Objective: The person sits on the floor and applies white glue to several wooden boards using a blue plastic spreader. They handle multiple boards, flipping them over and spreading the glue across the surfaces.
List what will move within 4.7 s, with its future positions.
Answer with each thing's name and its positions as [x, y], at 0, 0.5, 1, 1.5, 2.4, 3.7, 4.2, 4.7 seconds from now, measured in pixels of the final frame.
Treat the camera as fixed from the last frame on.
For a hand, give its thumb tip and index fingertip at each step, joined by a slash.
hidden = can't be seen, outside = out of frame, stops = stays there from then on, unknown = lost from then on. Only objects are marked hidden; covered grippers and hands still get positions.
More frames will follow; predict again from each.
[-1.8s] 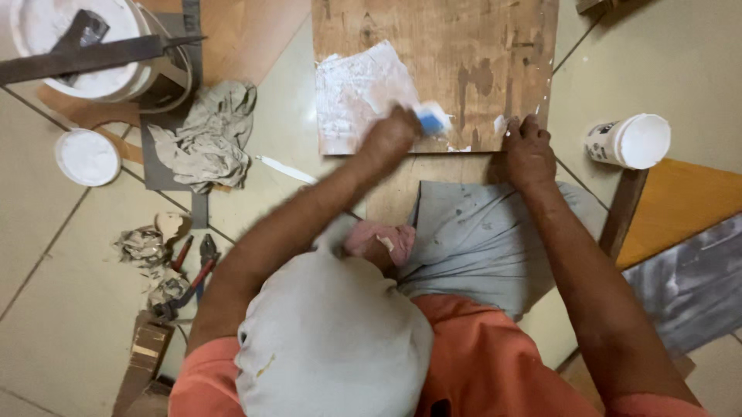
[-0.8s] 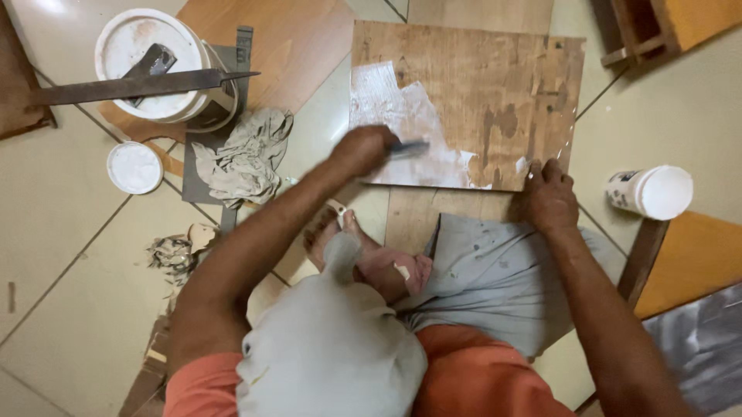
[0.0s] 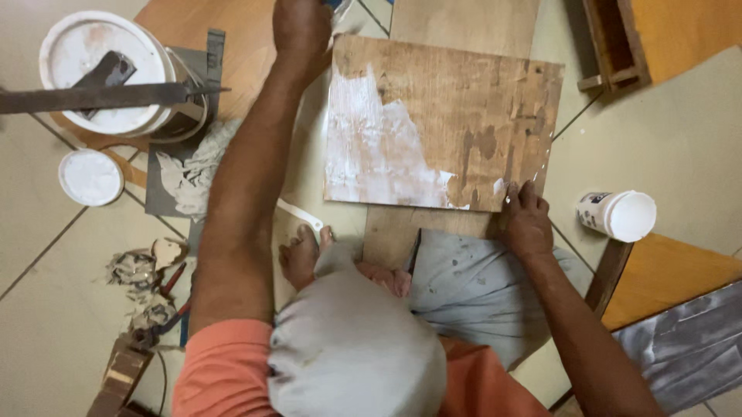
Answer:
blue plastic spreader: [339, 7] [319, 51] [348, 40] [355, 105] [365, 204] [160, 213] [155, 220] [155, 220]
left hand: [331, 12]/[328, 7] [320, 59]/[315, 64] [331, 55]/[334, 44] [342, 110]/[349, 115] [349, 209]/[356, 202] [143, 218]/[139, 205] [241, 207]/[240, 202] [363, 215]/[352, 180]
right hand: [503, 216]/[513, 183] [501, 214]/[514, 183] [501, 211]/[514, 181] [501, 211]/[512, 182] [496, 228]/[513, 183] [502, 225]/[523, 192] [496, 226]/[518, 198] [492, 227]/[515, 191]

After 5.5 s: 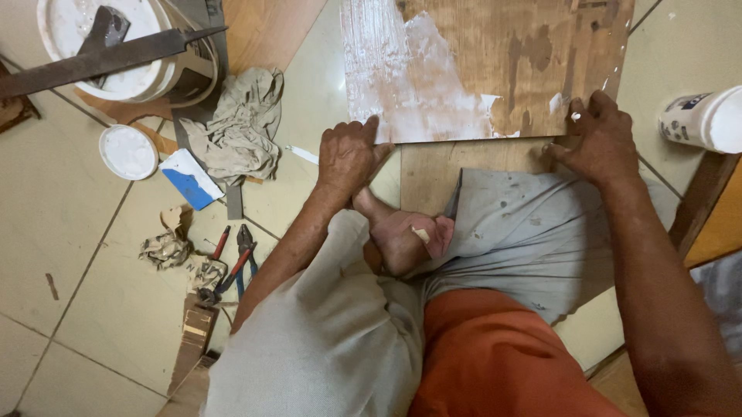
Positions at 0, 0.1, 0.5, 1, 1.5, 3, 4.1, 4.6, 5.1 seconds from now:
white utility knife: [304, 154] [304, 154] [304, 154] [310, 162] [290, 146] [359, 154] [344, 135] [341, 130] [319, 121]
left hand: [392, 153]/[373, 121] [392, 151]/[374, 120] [365, 138]/[357, 118] [297, 165]/[300, 165] [305, 141]/[290, 116] [359, 158]/[362, 143] [348, 133]/[347, 128] [344, 125]/[342, 124] [332, 116]/[330, 116]
right hand: [545, 153]/[574, 104] [547, 154]/[574, 106] [559, 150]/[582, 124] [553, 149]/[576, 115] [543, 153]/[570, 110] stops

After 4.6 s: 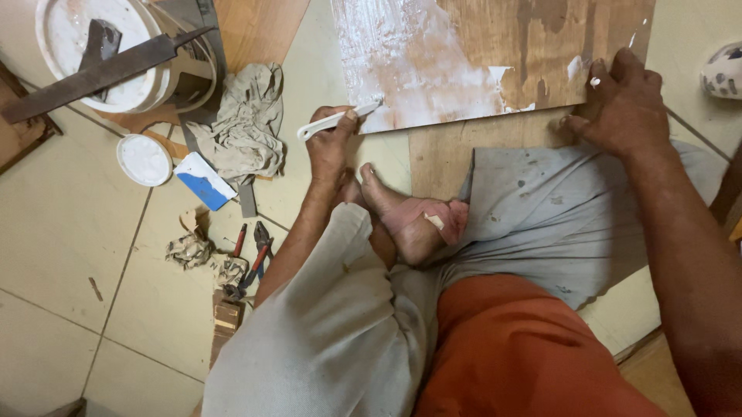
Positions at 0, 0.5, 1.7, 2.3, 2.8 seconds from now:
white utility knife: [339, 118] [316, 110] [344, 39] [346, 44] [339, 49]
left hand: [348, 111]/[346, 111] [335, 103]/[333, 103] [362, 31]/[360, 24] [363, 34]/[360, 29] [360, 42]/[354, 35]

